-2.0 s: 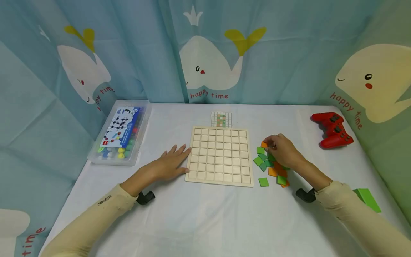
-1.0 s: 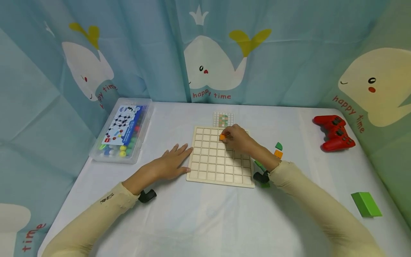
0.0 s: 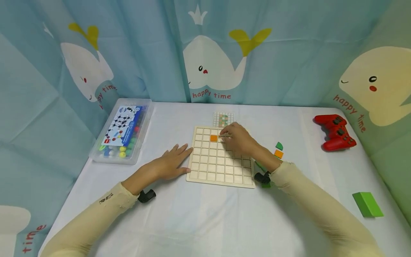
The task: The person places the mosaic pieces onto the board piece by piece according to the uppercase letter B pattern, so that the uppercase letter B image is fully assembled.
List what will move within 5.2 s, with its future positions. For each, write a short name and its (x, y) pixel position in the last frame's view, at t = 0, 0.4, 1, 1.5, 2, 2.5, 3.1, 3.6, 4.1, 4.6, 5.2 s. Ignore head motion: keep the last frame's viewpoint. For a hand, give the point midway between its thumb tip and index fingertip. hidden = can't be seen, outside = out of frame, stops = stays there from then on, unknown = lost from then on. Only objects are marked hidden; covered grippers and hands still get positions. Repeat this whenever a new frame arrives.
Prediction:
light green square tile: (262, 152) (262, 152) (262, 150) (258, 145) (258, 142) (234, 137) (221, 139) stops
dark green quarter-circle tile: (279, 146) (279, 146) (279, 146) (279, 146) (279, 146) (279, 146) (279, 146) (279, 146) (279, 146) (274, 139) (273, 138)
right hand: (230, 137) (262, 137) (270, 150) (265, 145) (265, 143) (242, 138) (230, 141) (246, 135) (289, 143) (281, 140) (281, 138)

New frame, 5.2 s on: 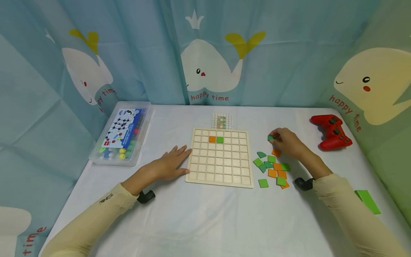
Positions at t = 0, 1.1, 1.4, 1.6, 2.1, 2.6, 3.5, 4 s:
dark green quarter-circle tile: (270, 138) (227, 140) stops
light green square tile: (285, 167) (285, 167) (285, 167) (285, 167) (285, 167) (285, 167) (284, 159) (238, 147)
right hand: (278, 139) (234, 141) (236, 142) (246, 136) (275, 145) (291, 161) (291, 160) (247, 147)

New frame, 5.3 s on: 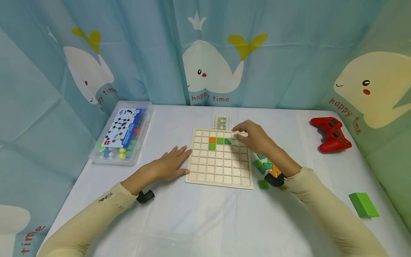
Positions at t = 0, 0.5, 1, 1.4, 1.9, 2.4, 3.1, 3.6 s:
orange square tile: (276, 154) (276, 154) (277, 153) (277, 151) (275, 148) (236, 145) (228, 148) (228, 148)
right hand: (243, 135) (281, 146) (284, 153) (285, 153) (283, 149) (246, 145) (236, 151) (236, 150)

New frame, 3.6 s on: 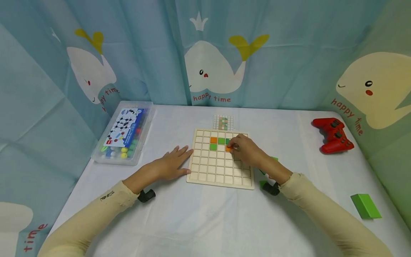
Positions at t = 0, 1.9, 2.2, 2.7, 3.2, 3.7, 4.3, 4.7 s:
orange square tile: hidden (283, 176) (288, 171) (291, 167) (290, 167) (262, 155) (216, 153) (212, 154)
right hand: (237, 150) (292, 177) (297, 172) (300, 168) (300, 169) (271, 155) (225, 155) (221, 157)

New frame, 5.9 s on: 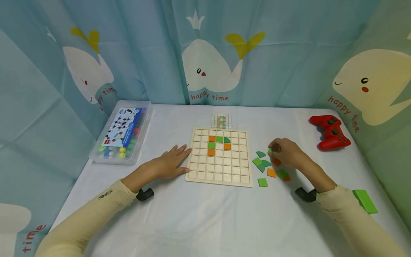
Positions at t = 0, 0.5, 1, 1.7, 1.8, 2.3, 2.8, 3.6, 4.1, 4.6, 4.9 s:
light green square tile: (271, 151) (272, 148) (255, 144) (218, 153) stops
dark green quarter-circle tile: (261, 154) (261, 154) (261, 154) (261, 154) (261, 154) (261, 154) (260, 153) (264, 145) (263, 147) (250, 148) (232, 152)
right hand: (277, 152) (279, 148) (263, 145) (227, 155) (227, 155) (242, 148) (265, 152) (270, 146) (270, 148) (258, 149) (241, 153)

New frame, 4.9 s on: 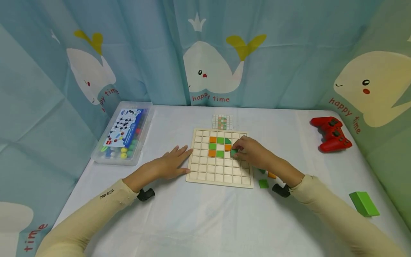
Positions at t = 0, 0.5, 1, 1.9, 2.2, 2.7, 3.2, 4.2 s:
light green square tile: (258, 163) (258, 163) (258, 163) (258, 163) (258, 163) (258, 163) (258, 163) (257, 152)
right hand: (242, 154) (235, 155) (236, 157) (280, 158) (283, 162) (279, 163) (268, 164) (265, 153)

